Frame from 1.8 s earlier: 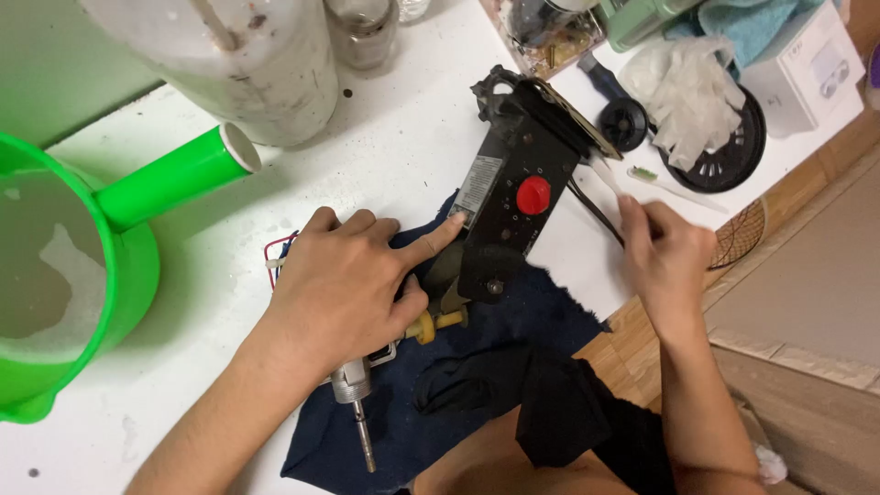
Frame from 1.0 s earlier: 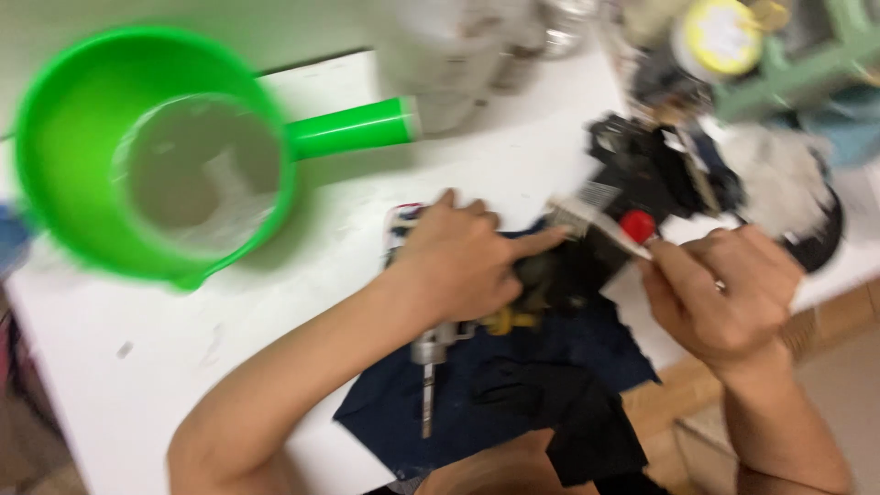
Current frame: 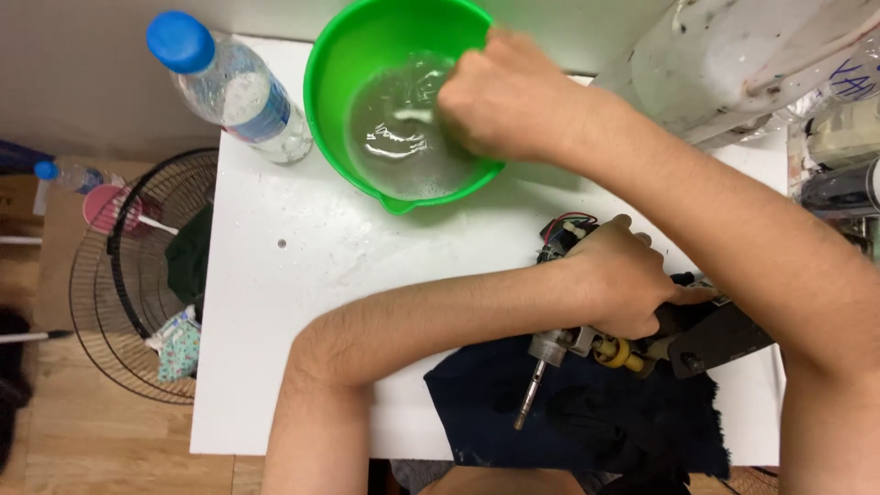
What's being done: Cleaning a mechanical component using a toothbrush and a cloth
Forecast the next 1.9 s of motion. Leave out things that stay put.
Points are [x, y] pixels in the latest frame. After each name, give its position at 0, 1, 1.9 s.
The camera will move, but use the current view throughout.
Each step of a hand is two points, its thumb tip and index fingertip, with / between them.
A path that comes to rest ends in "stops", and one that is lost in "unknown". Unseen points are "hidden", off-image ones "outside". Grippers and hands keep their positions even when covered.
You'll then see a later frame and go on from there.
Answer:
white toothbrush: [429, 117] [686, 151] [850, 311]
right hand: [475, 107]/[491, 109] [717, 168]/[717, 148] [873, 333]/[860, 352]

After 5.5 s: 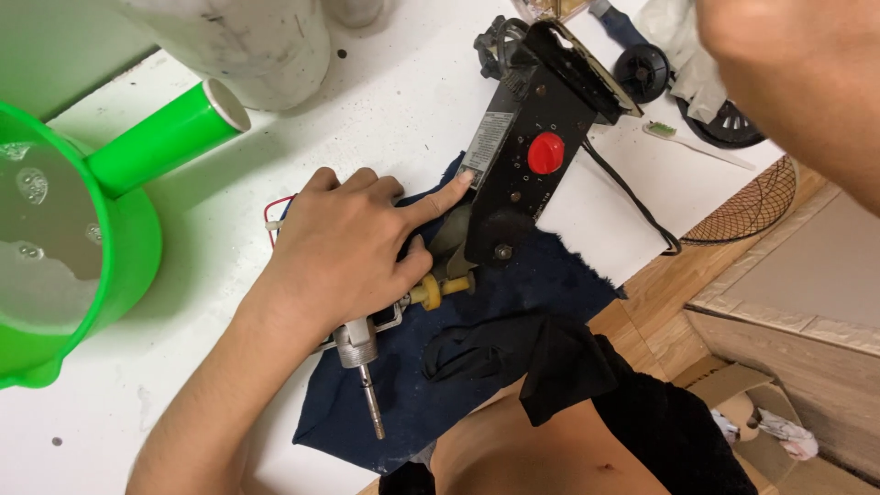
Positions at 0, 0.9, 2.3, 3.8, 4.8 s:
white toothbrush: hidden [630, 107] [640, 169] [603, 140] [598, 123]

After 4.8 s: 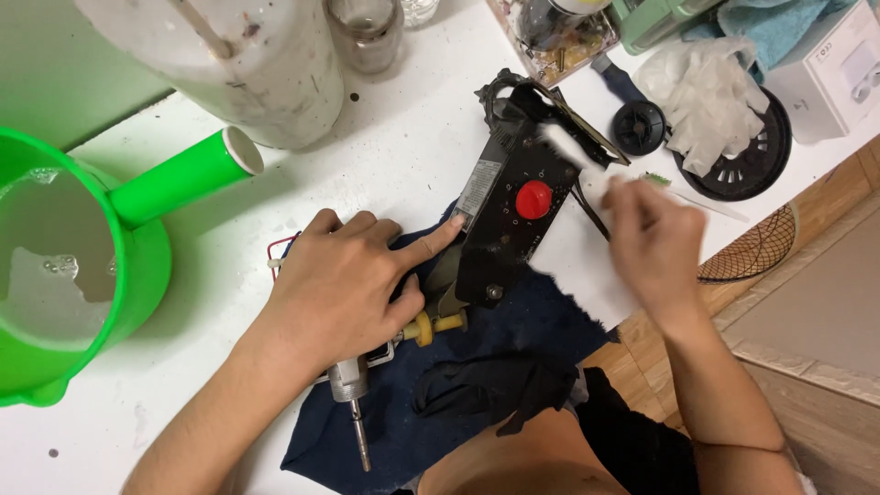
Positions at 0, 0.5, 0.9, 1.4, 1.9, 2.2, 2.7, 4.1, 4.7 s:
white toothbrush: [594, 176] [600, 239] [567, 275] [586, 252] [551, 255] [514, 290] [518, 279] [544, 304] [542, 303]
right hand: [606, 200]/[587, 226] [621, 248]/[611, 266] [591, 283]/[582, 291] [609, 280]/[592, 275] [573, 265]/[572, 275] [565, 286]/[551, 275] [543, 285]/[550, 292] [578, 299]/[579, 316] [575, 305]/[570, 314]

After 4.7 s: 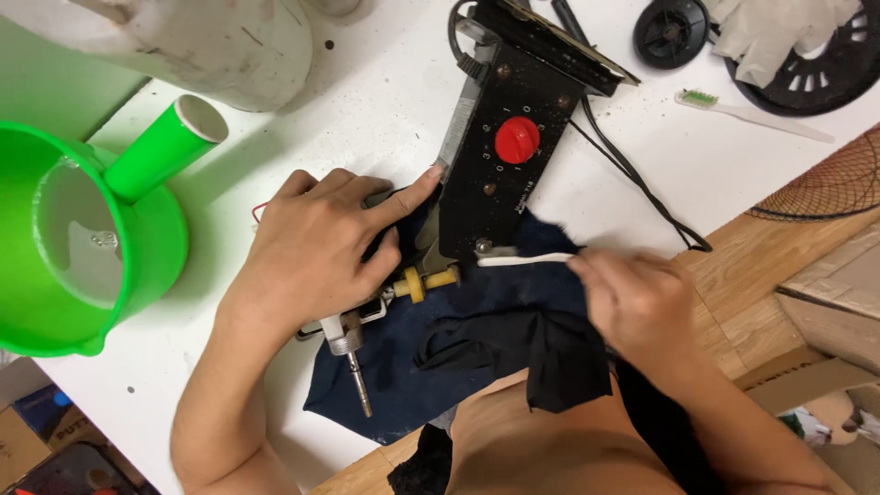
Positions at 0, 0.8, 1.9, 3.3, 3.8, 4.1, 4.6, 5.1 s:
white toothbrush: [545, 258] [515, 256] [530, 230] [544, 121] [595, 140] [608, 140] [599, 133] [615, 130]
right hand: [581, 260]/[576, 270] [547, 251]/[556, 258] [558, 229]/[565, 253] [565, 139]/[580, 184] [604, 161]/[598, 198] [618, 156]/[618, 200] [616, 156]/[623, 199] [624, 155]/[617, 187]

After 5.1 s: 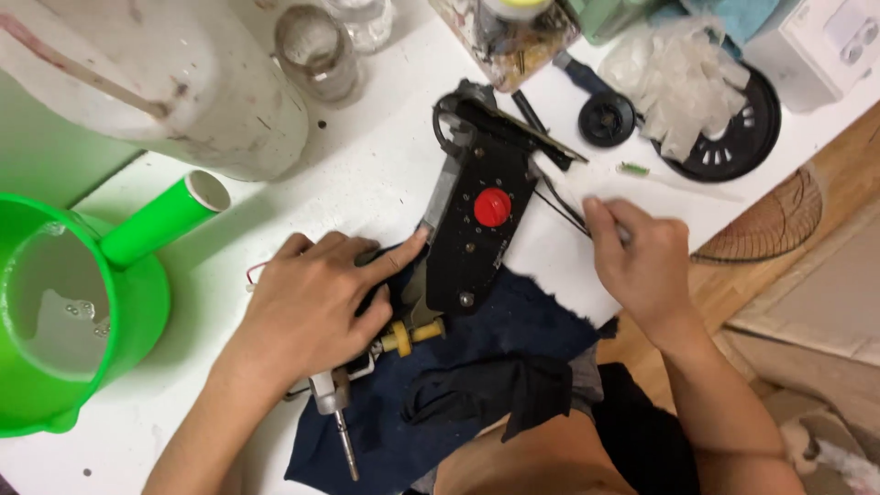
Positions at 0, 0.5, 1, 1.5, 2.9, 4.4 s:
white toothbrush: [575, 194] [568, 214] [566, 219] [570, 202] [541, 195] [526, 273]
right hand: [585, 215]/[582, 241] [582, 221]/[584, 247] [581, 228]/[580, 251] [585, 218]/[587, 251] [559, 208]/[564, 237] [552, 280]/[554, 302]

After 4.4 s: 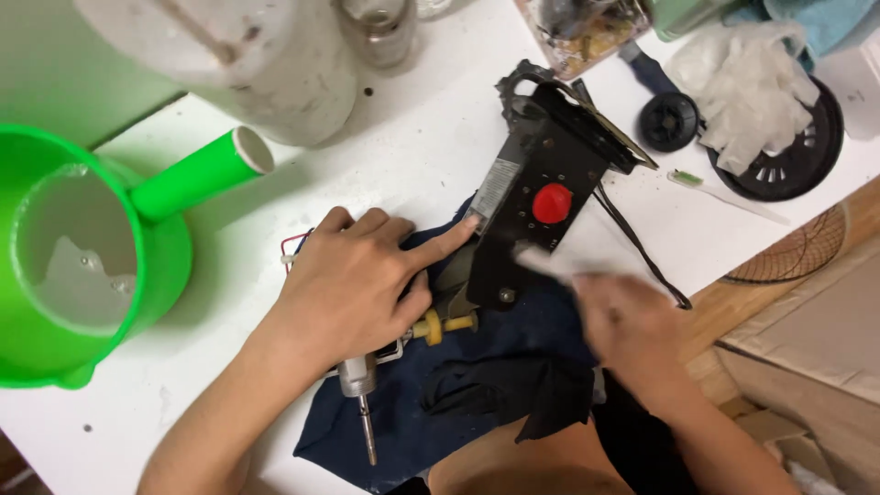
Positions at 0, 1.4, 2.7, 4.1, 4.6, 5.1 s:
white toothbrush: [564, 272] hidden [566, 271] [587, 251] [542, 276] [559, 256]
left hand: [425, 279]/[472, 221] [439, 293]/[443, 267] [444, 266]/[491, 212] [439, 272]/[485, 213] stops

